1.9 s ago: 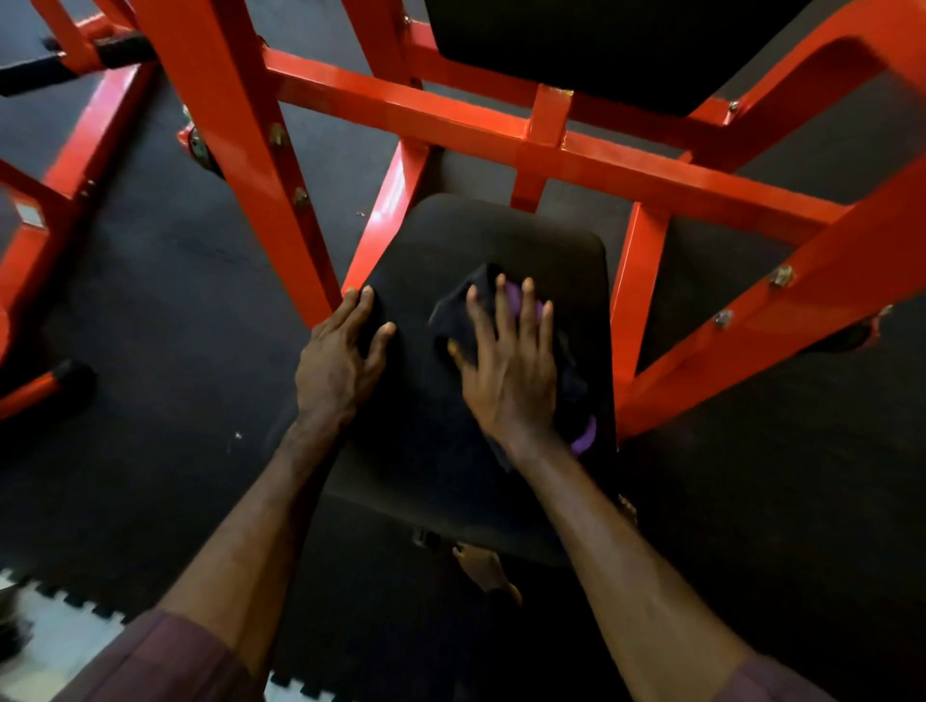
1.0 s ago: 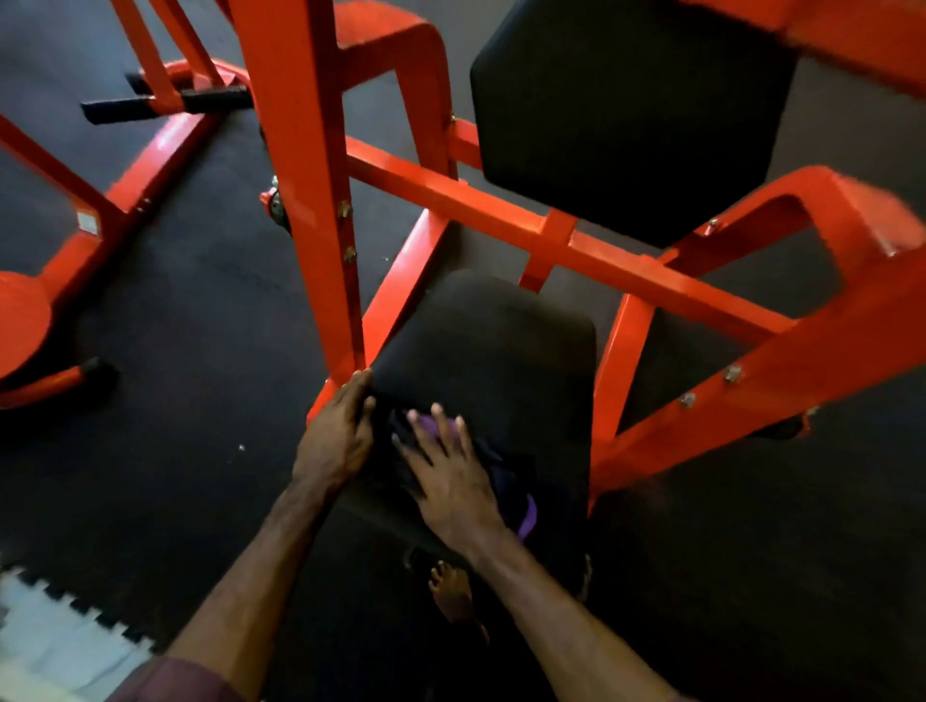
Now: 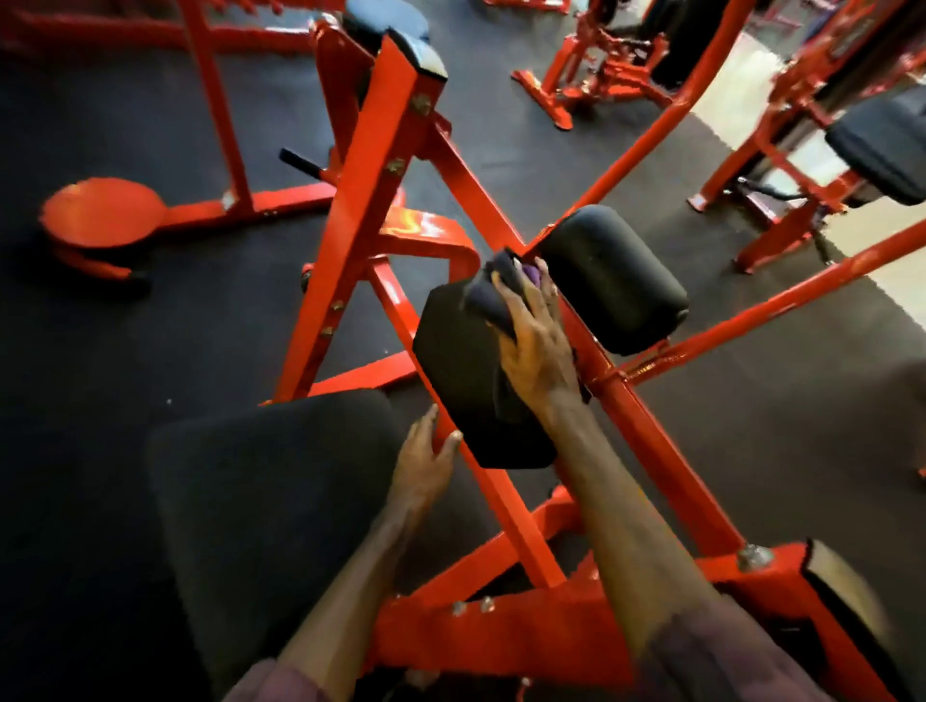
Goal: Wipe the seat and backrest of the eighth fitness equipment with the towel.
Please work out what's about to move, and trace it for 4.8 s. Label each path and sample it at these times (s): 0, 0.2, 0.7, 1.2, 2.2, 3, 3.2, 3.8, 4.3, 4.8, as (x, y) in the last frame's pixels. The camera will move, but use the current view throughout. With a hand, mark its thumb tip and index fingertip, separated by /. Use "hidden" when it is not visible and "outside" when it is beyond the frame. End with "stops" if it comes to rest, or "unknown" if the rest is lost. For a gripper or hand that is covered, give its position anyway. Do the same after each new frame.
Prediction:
dark towel with purple patch: (506, 318) (501, 304) (502, 317) (497, 317) (482, 304) (471, 322) (469, 338) (466, 355) (492, 332) (496, 335)
left hand: (454, 438)/(434, 411) (467, 424)/(439, 407) (477, 418)/(461, 410) (479, 427)/(450, 411) (485, 431)/(453, 414) (484, 427)/(452, 415) (483, 430)/(451, 415) (488, 447)/(459, 434) (494, 450)/(461, 438) (494, 451)/(459, 437)
right hand: (504, 327)/(505, 276) (492, 315)/(470, 275) (472, 337)/(452, 298) (468, 346)/(443, 309) (453, 335)/(429, 301) (442, 365)/(413, 340) (439, 383)/(409, 356) (443, 397)/(416, 379) (468, 363)/(444, 334) (480, 364)/(453, 332)

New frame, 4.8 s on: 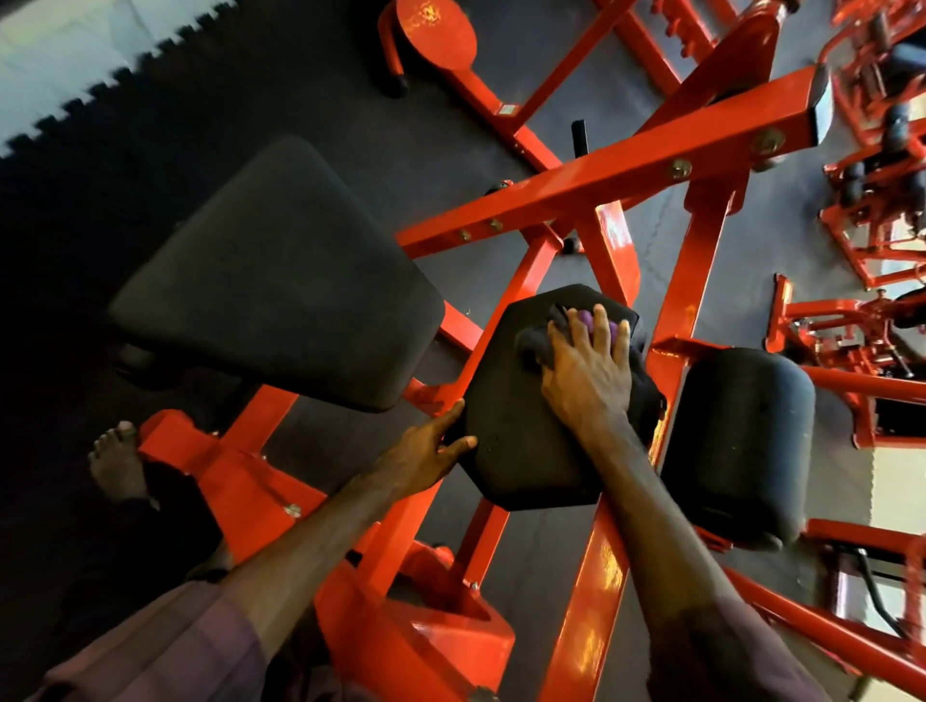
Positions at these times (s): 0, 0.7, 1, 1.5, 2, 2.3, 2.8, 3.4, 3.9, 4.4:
dark towel with purple patch: (587, 365) (532, 415) (527, 405) (522, 447) (529, 482) (518, 461) (573, 427) (603, 424) (620, 369) (616, 347)
left hand: (472, 439)/(460, 399) (461, 449)/(455, 410) (449, 448)/(446, 423) (413, 427)/(420, 403) (430, 418)/(436, 405) (450, 412)/(453, 398) (470, 420)/(466, 393) (493, 404)/(476, 382) stops
right hand: (548, 368)/(560, 322) (488, 409)/(488, 364) (469, 399)/(468, 358) (467, 479)/(452, 433) (494, 517)/(470, 481) (475, 483)/(458, 446) (545, 426)/(552, 375) (558, 395)/(640, 360) (594, 371)/(649, 331) (591, 339)/(625, 299)

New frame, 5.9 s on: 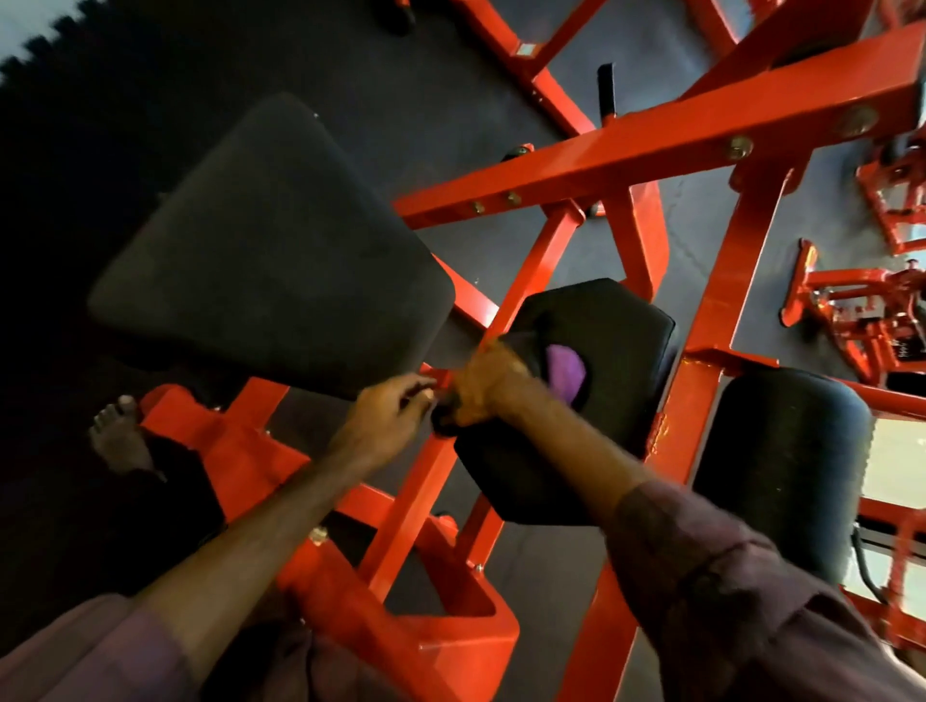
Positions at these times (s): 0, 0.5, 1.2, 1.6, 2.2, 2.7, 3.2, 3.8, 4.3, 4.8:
dark towel with purple patch: (521, 379) (508, 448) (602, 531) (633, 573) (843, 506) (836, 515) (794, 556) (854, 594) (845, 583) (875, 508)
left hand: (432, 394)/(433, 386) (422, 403)/(427, 391) (489, 439)/(492, 412) (591, 466)/(583, 430) (823, 609)/(778, 479) (820, 595)/(796, 480) (811, 597)/(807, 488) (758, 582)/(792, 484) (820, 624)/(806, 468) (880, 648)/(843, 468)
right hand: (433, 439)/(454, 414) (440, 478)/(444, 448) (568, 546)/(553, 532) (619, 585)/(600, 547) (862, 469)/(906, 432) (858, 474)/(906, 440) (805, 523)/(849, 476) (875, 562)/(917, 511) (887, 538)/(884, 502) (882, 478)/(882, 442)

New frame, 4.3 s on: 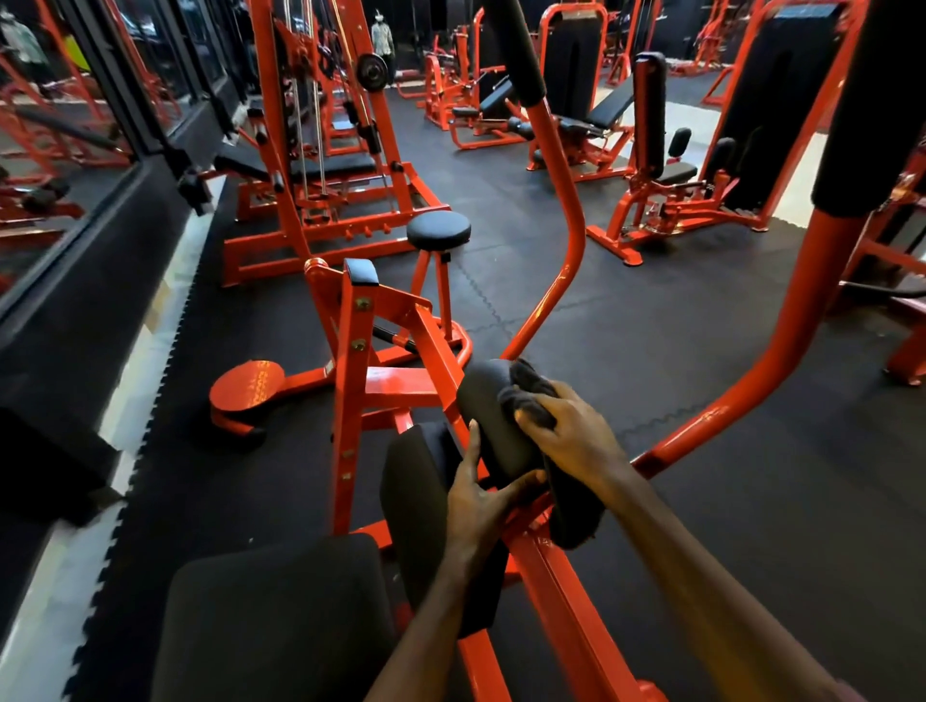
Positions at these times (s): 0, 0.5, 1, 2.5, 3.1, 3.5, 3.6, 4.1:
dark towel with purple patch: (550, 441) (525, 396) (509, 388) (536, 442) (530, 427) (542, 412) (559, 454) (526, 391)
left hand: (549, 478)/(479, 423) (553, 460)/(482, 407) (557, 476)/(486, 424) (537, 487)/(497, 436) (553, 465)/(484, 419) (548, 481)/(470, 420) (551, 484)/(475, 422) (568, 482)/(480, 415)
right hand: (513, 412)/(510, 396) (493, 391)/(488, 375) (472, 374)/(470, 367) (502, 431)/(495, 403) (498, 413)/(491, 389) (507, 374)/(509, 357) (525, 401)/(523, 371) (492, 372)/(487, 348)

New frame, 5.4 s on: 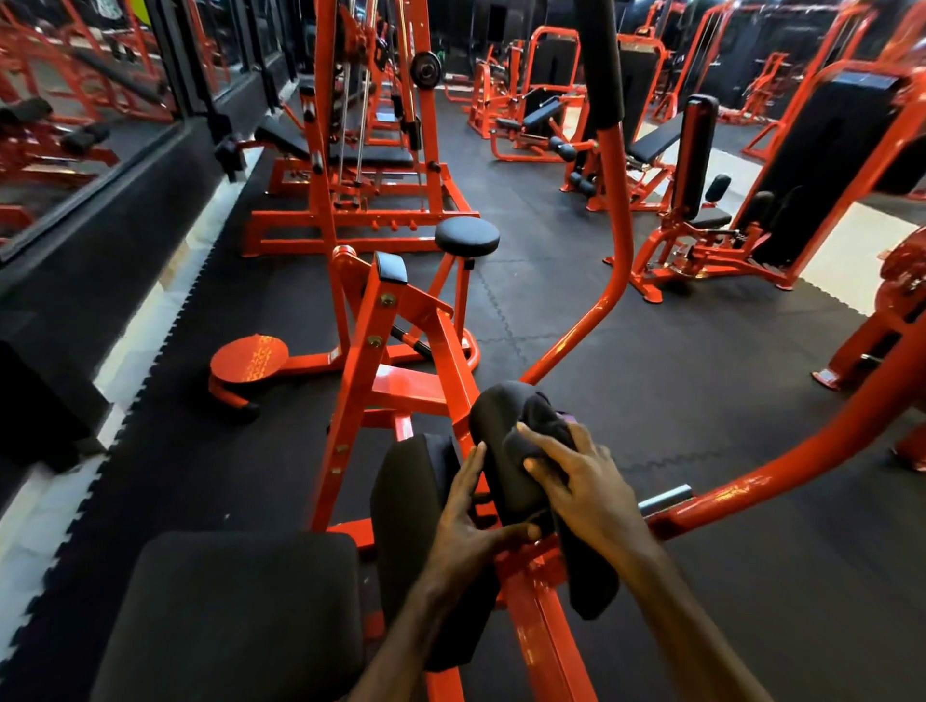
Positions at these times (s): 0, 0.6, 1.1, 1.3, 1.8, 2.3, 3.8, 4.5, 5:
dark towel with purple patch: (561, 492) (545, 450) (612, 565) (730, 655) outside outside (744, 193) (658, 137) (616, 114)
left hand: (539, 541)/(490, 450) (554, 527)/(491, 434) (525, 542)/(507, 485) (607, 589)/(597, 527) outside/(900, 646) outside (686, 196)/(674, 188) (614, 133)/(608, 127) (584, 113)/(578, 109)
right hand: (527, 464)/(521, 425) (512, 427)/(504, 406) (564, 528)/(546, 498) (681, 627)/(654, 562) outside outside (745, 181)/(740, 178) (661, 125)/(658, 121) (617, 106)/(613, 105)

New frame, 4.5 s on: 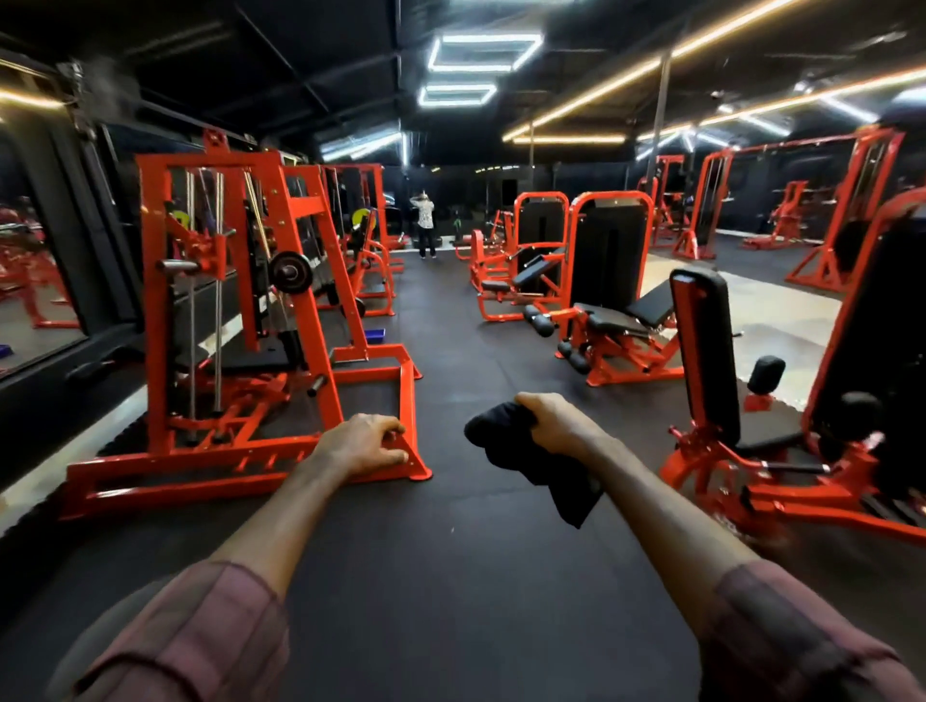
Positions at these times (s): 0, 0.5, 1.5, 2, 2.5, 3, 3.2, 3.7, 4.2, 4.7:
dark towel with purple patch: (535, 454) (507, 339) (485, 273) (471, 265) (461, 255) (447, 249) (437, 248) (412, 251) (390, 260) (371, 287)
left hand: (408, 452)/(406, 428) (443, 343)/(438, 333) (447, 271)/(444, 269) (439, 262)/(436, 260) (435, 256)/(433, 255) (426, 251)/(424, 250) (419, 250)/(417, 250) (396, 253)/(393, 253) (375, 262)/(372, 263) (360, 288)/(359, 290)
right hand: (540, 419)/(529, 414) (507, 324)/(499, 322) (486, 266)/(483, 265) (471, 259)/(469, 256) (461, 251)/(461, 249) (446, 244)/(445, 243) (437, 244)/(436, 243) (411, 249)/(411, 247) (387, 260)/(387, 257) (370, 287)/(370, 287)

